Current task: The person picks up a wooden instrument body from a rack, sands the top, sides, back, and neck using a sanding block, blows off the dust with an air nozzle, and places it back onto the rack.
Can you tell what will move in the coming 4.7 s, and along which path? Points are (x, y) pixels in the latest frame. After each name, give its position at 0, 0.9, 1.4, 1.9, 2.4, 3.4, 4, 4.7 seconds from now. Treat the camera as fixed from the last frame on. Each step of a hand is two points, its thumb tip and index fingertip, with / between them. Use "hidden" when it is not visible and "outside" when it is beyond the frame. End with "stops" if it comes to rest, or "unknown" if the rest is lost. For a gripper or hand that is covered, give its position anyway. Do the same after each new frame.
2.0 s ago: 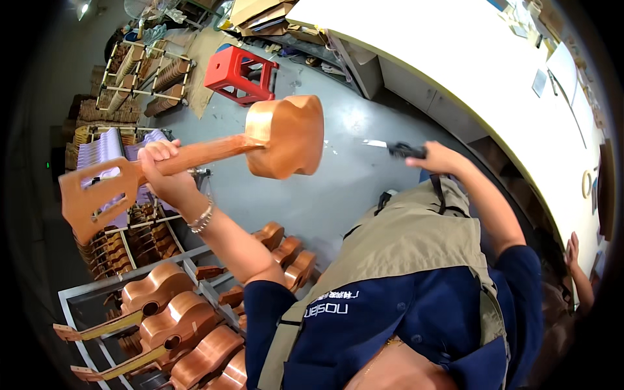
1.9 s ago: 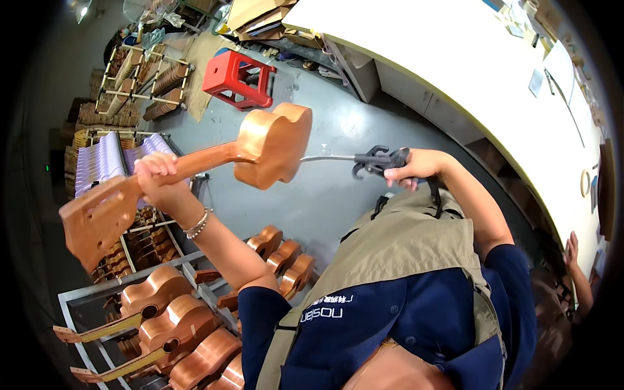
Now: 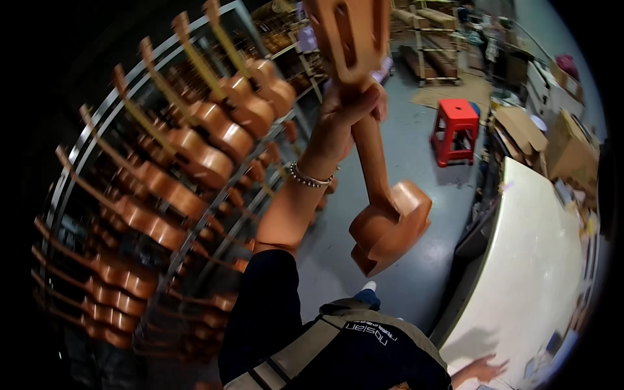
small wooden guitar: (387, 219) (164, 306) (134, 282) (129, 283) (124, 259) hidden hidden hidden
small wooden guitar with yellow-taped fretboard: (310, 182) (310, 182) (310, 182) (310, 182) (310, 182) (329, 187) (442, 199) (502, 242)
left hand: (382, 104)/(378, 112) (74, 271)/(75, 275) (63, 240)/(62, 245) (60, 247)/(57, 250) (305, 235)/(304, 229) (318, 164)/(314, 166) (379, 69)/(387, 72) (520, 154)/(524, 169)
right hand: (508, 353)/(517, 361) (366, 244)/(366, 238) (330, 250)/(327, 244) (342, 244)/(341, 239) (396, 243)/(395, 239) (387, 240)/(389, 240) (471, 272)/(470, 270) (498, 339)/(503, 319)

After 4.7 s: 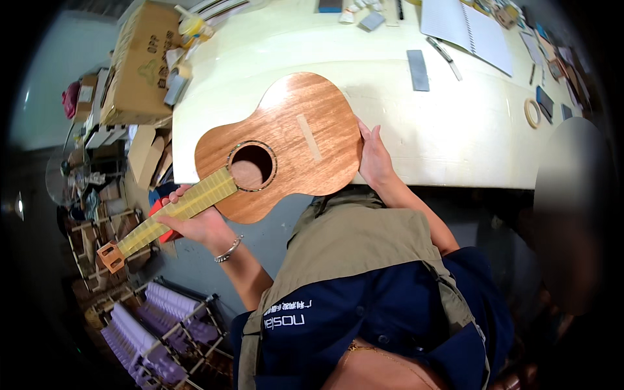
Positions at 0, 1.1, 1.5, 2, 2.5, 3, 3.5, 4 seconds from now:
small wooden guitar with yellow-taped fretboard: (261, 161) (272, 118) (325, 96) (386, 121) (369, 78) (408, 90) (415, 77) (424, 105)
left hand: (155, 220)/(167, 203) (136, 140)/(158, 121) (159, 83)/(236, 38) (427, 103)/(423, 85) outside (507, 31)/outside (518, 7)/outside (520, 73)/(510, 35)
right hand: (380, 123)/(349, 118) (392, 124)/(371, 111) (356, 147)/(401, 103) (361, 151)/(405, 118) (367, 167)/(396, 142) (407, 122)/(454, 103) (414, 109)/(453, 95) (397, 124)/(445, 88)

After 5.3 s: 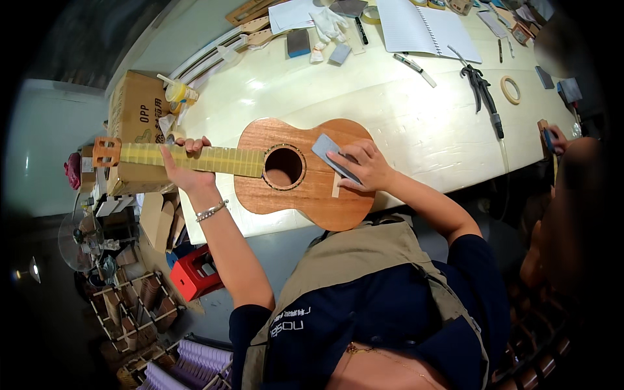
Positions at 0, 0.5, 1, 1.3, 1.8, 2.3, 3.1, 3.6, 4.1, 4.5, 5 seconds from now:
small wooden guitar with yellow-taped fretboard: (288, 169) (301, 167) (307, 167) (313, 180) (303, 183) (301, 187) (302, 176) (300, 169) (302, 172) (298, 168) (304, 166)
flat grey sanding pad: (331, 156) (275, 127) (308, 118) (297, 116) (341, 125) (316, 152) (376, 177) (356, 133) (353, 188) (328, 191) (270, 210)
left hand: (162, 146)/(179, 143) (161, 116)/(192, 124) (173, 142)/(192, 147) (176, 161)/(191, 162) (167, 193)/(180, 194) (169, 201)/(184, 204) (169, 202)/(184, 203) (171, 192)/(185, 193) (172, 193)/(187, 193) (172, 180)/(189, 182) (175, 185)/(194, 186)
right hand: (343, 180)/(336, 157) (304, 166)/(278, 138) (309, 160)/(304, 115) (297, 160)/(295, 115) (345, 150)/(341, 119) (333, 178)/(329, 147) (365, 204)/(368, 175) (355, 153)/(356, 128) (350, 225)/(359, 183) (342, 227)/(332, 195) (308, 228)/(276, 212)

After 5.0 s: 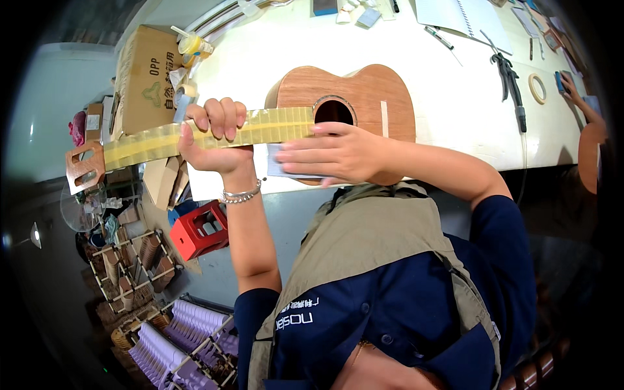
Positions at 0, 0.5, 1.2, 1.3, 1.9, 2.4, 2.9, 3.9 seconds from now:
small wooden guitar with yellow-taped fretboard: (330, 115) (333, 103) (339, 91) (372, 88) (367, 94) (362, 93) (325, 118) (289, 120)
flat grey sanding pad: (285, 162) (309, 145) (446, 94) (449, 56) (394, 33) (414, 95) (381, 32) (327, 69)
left hand: (180, 126)/(203, 128) (181, 150)/(201, 144) (143, 114)/(187, 89) (163, 77)/(237, 48) (178, 101)/(268, 69) (156, 152)/(219, 120) (301, 12)/(335, 35) (199, 166)/(207, 167)
right hand: (324, 186)/(291, 165) (336, 192)/(314, 157) (442, 111)/(447, 88) (437, 102)/(451, 56) (383, 130)/(385, 54) (407, 117)/(420, 78) (371, 117)/(362, 43) (313, 128)/(320, 74)

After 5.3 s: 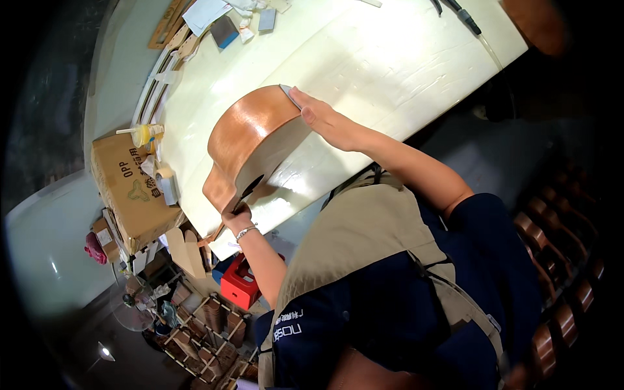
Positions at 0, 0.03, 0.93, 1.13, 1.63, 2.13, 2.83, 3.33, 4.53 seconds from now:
small wooden guitar with yellow-taped fretboard: (244, 151) (243, 150) (250, 154) (255, 154) (259, 146) (245, 129) (247, 125) (251, 123) (273, 155)
flat grey sanding pad: (292, 97) (290, 95) (307, 95) (323, 53) (324, 61) stops
slim pen-like tool: outside outside outside outside outside (278, 84) (256, 91) (254, 94) (361, 4)
left hand: (223, 202)/(224, 197) (223, 202)/(224, 197) (221, 203)/(223, 199) (209, 219)/(209, 226) (287, 123)/(250, 112) (230, 108)/(222, 96) (216, 101)/(218, 89) (219, 102)/(218, 90) (259, 138)/(232, 112)
right hand: (303, 109)/(292, 89) (302, 109)/(291, 88) (310, 112)/(301, 89) (315, 83)/(315, 58) (333, 4)/outside (287, 93)/(270, 86) (265, 100)/(248, 95) (266, 100)/(248, 96) (248, 37)/(251, 31)

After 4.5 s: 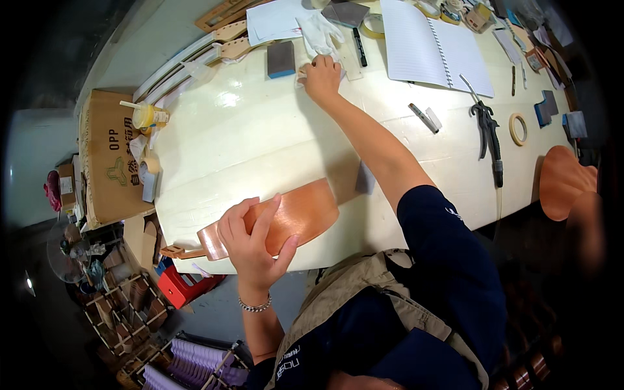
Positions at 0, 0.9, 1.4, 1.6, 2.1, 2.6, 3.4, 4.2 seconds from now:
small wooden guitar with yellow-taped fretboard: (278, 222) (279, 202) (272, 201) (278, 204) (278, 210) (262, 203) (253, 198) (260, 228)
flat grey sanding pad: (365, 178) (365, 178) (365, 178) (365, 178) (365, 178) (366, 158) (331, 196) (339, 192)
small crumpled white cloth: (306, 76) (320, 217) (301, 223) (320, 220) (339, 199) (310, 105) stops
left hand: (291, 236)/(275, 201) (294, 233)/(276, 194) (294, 232)/(278, 195) (295, 230)/(278, 193) (294, 233)/(276, 196) (171, 237)/(160, 247) (197, 212)/(202, 206) (189, 224)/(197, 216)
right hand: (301, 79)/(306, 74) (317, 232)/(324, 226) (310, 238)/(315, 233) (316, 237)/(323, 232) (341, 194)/(344, 193) (357, 180)/(372, 159) (311, 227)/(311, 181) (357, 212)/(339, 181)

